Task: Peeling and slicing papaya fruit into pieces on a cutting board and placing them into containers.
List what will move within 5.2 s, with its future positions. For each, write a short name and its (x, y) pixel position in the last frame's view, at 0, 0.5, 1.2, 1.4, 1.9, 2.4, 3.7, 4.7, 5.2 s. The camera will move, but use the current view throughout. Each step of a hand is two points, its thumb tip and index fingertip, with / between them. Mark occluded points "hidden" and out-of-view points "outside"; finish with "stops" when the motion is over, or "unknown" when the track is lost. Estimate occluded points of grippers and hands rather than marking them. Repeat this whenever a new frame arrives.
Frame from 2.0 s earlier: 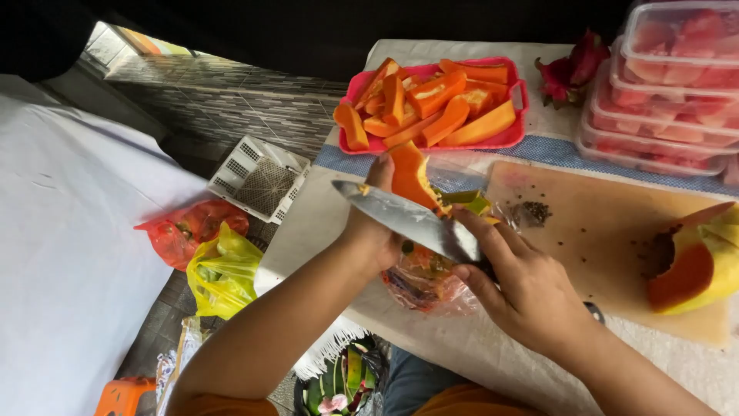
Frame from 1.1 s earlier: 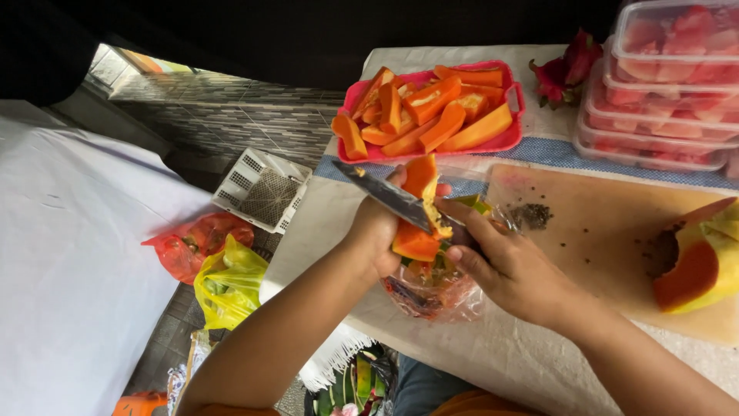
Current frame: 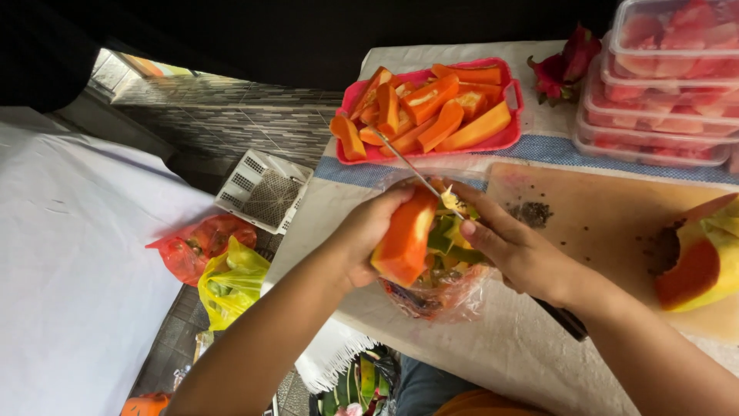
large kitchen knife with black handle: (460, 217) (456, 227) (460, 251) (458, 248) (463, 238) (404, 263) (399, 244) (427, 210) (444, 217)
papaya wedge: (405, 237) (409, 259) (330, 237) (332, 241) (353, 232) (395, 209) (395, 216) (406, 257) (396, 259)
left hand: (415, 187)/(432, 190) (419, 210)/(443, 209) (323, 183)/(362, 195) (329, 186)/(370, 200) (350, 188)/(371, 197) (377, 166)/(429, 169) (363, 173)/(389, 169) (412, 191)/(450, 203) (409, 206)/(432, 201)
right hand: (464, 222)/(445, 186) (452, 219)/(437, 218) (453, 240)/(436, 198) (452, 240)/(438, 225) (456, 229)/(441, 213) (432, 297)/(412, 227) (426, 272)/(420, 205) (449, 236)/(428, 199) (448, 226)/(426, 213)

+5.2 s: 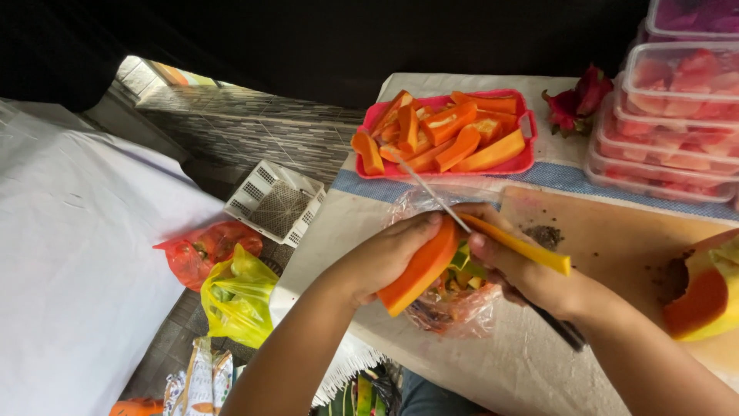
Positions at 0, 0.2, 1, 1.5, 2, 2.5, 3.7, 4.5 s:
large kitchen knife with black handle: (468, 229) (472, 251) (419, 293) (420, 292) (423, 285) (429, 268) (455, 236) (467, 225)
papaya wedge: (419, 266) (384, 258) (400, 227) (395, 227) (400, 229) (408, 240) (422, 261) (417, 266)
left hand: (437, 215)/(455, 215) (387, 204)/(425, 201) (398, 181)/(413, 189) (383, 184)/(396, 176) (381, 192)/(392, 180) (389, 203)/(399, 189) (433, 282)/(449, 200) (422, 286)/(457, 221)
right hand: (472, 237)/(449, 225) (478, 224)/(470, 276) (436, 320)/(419, 250) (435, 315)/(422, 264) (435, 311)/(432, 239) (439, 297)/(434, 233) (475, 271)/(463, 207) (485, 246)/(449, 223)

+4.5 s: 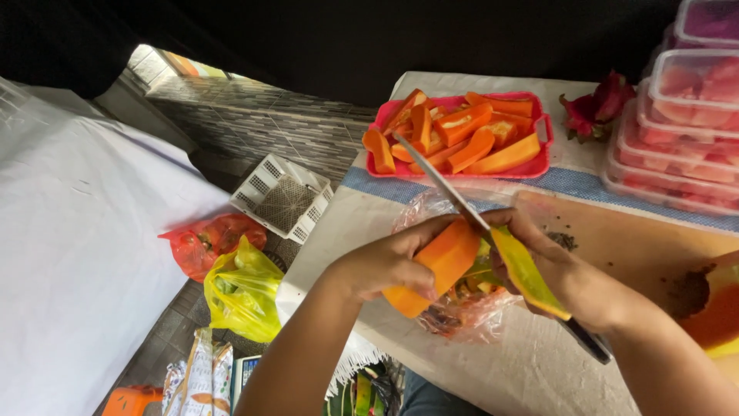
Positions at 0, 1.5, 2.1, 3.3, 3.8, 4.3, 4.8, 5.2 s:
large kitchen knife with black handle: (485, 229) (714, 272) outside outside outside outside outside (510, 298)
papaya wedge: (433, 268) (480, 120) (536, 123) (521, 137) stops
papaya wedge with black seeds: (712, 317) (712, 317) (712, 317) (725, 291) (673, 298) (631, 298) (550, 230) (456, 212)
left hand: (437, 288)/(473, 223) (474, 143)/(475, 116) (534, 146)/(547, 106) outside (725, 344)/(684, 277) (652, 300)/(596, 259) (538, 206)/(560, 195) (439, 183)/(472, 185)
right hand: (503, 251)/(466, 226) outside/(664, 339) outside outside outside outside outside/(731, 279) (527, 326)/(500, 257)

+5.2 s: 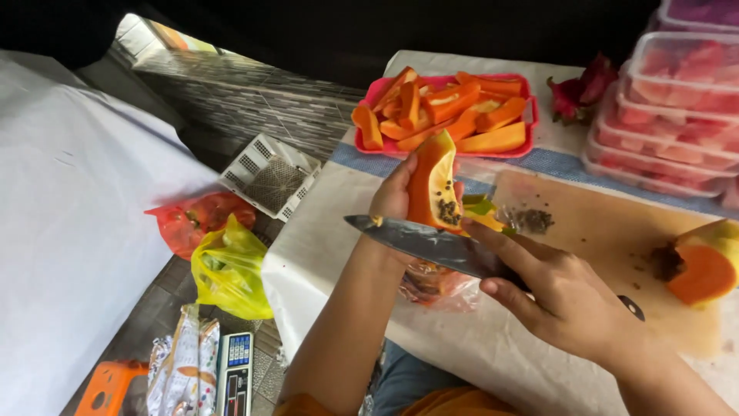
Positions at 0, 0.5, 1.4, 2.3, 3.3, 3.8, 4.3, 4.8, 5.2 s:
large kitchen knife with black handle: (473, 257) (466, 256) (475, 223) (480, 213) (479, 194) (470, 171) (479, 157) (492, 170) (489, 188)
papaya wedge with black seeds: (434, 185) (430, 187) (444, 203) (445, 206) (445, 208) (432, 211) (433, 205) (403, 210) (440, 201)
left hand: (416, 152)/(447, 155) (418, 151)/(443, 158) (427, 163)/(451, 181) (439, 162)/(447, 180) (448, 158)/(457, 166) (453, 159)/(468, 157) (437, 158)/(450, 149) (383, 166)/(414, 152) (425, 152)/(414, 160)
right hand: (487, 282)/(466, 219) (478, 277)/(462, 221) (484, 241)/(468, 196) (488, 228)/(477, 187) (507, 221)/(482, 170) (496, 193)/(470, 152) (498, 185)/(493, 151) (497, 197)/(499, 147) (465, 212)/(470, 187)

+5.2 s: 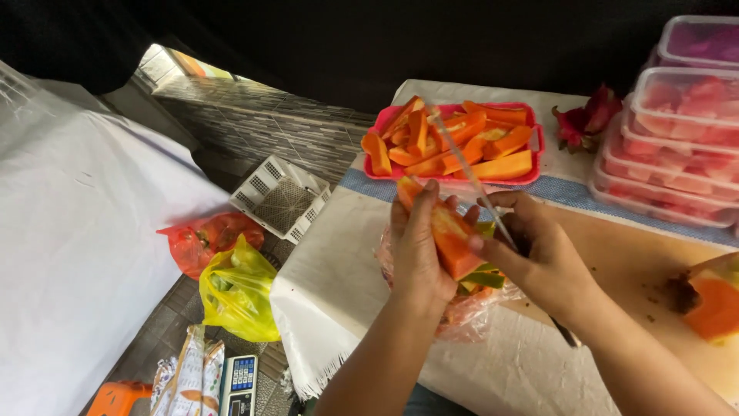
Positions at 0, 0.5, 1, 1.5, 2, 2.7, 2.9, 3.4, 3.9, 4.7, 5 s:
large kitchen knife with black handle: (494, 217) (494, 229) (484, 271) (459, 270) (465, 257) (484, 231) (488, 223) (493, 233) (481, 247) (466, 240) (436, 290)
papaya wedge with black seeds: (446, 231) (431, 227) (428, 224) (443, 222) (447, 232) (447, 271) (448, 263) (424, 259) (412, 272) (362, 244) (416, 226)
left hand: (431, 183)/(421, 189) (394, 180)/(412, 171) (389, 178)/(421, 189) (419, 182)/(445, 189) (428, 186)/(457, 198) (465, 211)/(477, 216) (468, 206)/(480, 207) (462, 220)/(473, 218) (443, 223)/(454, 227) (365, 199)/(387, 207) (424, 183)/(438, 212)
right hand: (471, 241)/(476, 215) (509, 247)/(483, 254) (500, 287)/(465, 241) (478, 299)/(465, 241) (472, 284)/(468, 232) (491, 252)/(467, 211) (496, 234)/(469, 196) (508, 238)/(508, 276) (487, 244)/(453, 220) (480, 249)/(451, 232) (458, 321)/(439, 249)

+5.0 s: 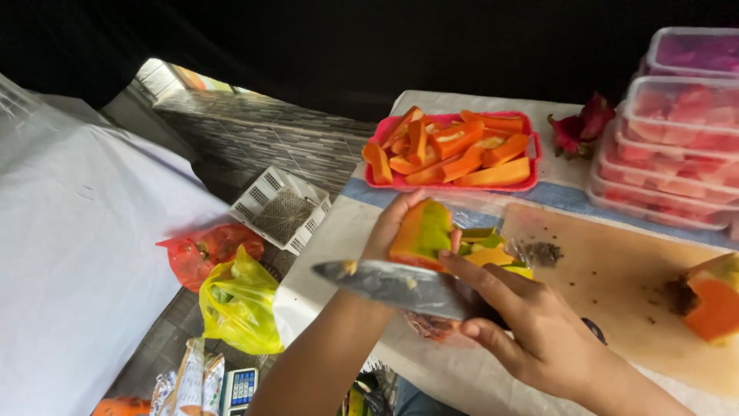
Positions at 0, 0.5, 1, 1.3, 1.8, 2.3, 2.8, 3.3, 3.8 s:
large kitchen knife with black handle: (445, 296) (458, 292) (458, 301) (458, 301) (458, 286) (466, 274) (468, 258) (475, 250) (483, 237)
papaya wedge with black seeds: (421, 235) (430, 235) (431, 242) (431, 242) (433, 239) (437, 254) (443, 269) (451, 264) (456, 272)
left hand: (429, 192)/(443, 220) (426, 189)/(446, 216) (435, 197)/(448, 217) (432, 199)/(446, 217) (421, 199)/(427, 201) (425, 208)/(430, 206) (432, 217)/(439, 214) (471, 282)/(476, 249) (466, 292)/(477, 213)
right hand: (467, 326)/(447, 256) (480, 318)/(457, 258) (479, 327)/(457, 263) (477, 324)/(456, 270) (470, 312)/(460, 245) (477, 299)/(462, 243) (485, 284)/(465, 235) (501, 280)/(479, 225) (500, 266)/(483, 220)

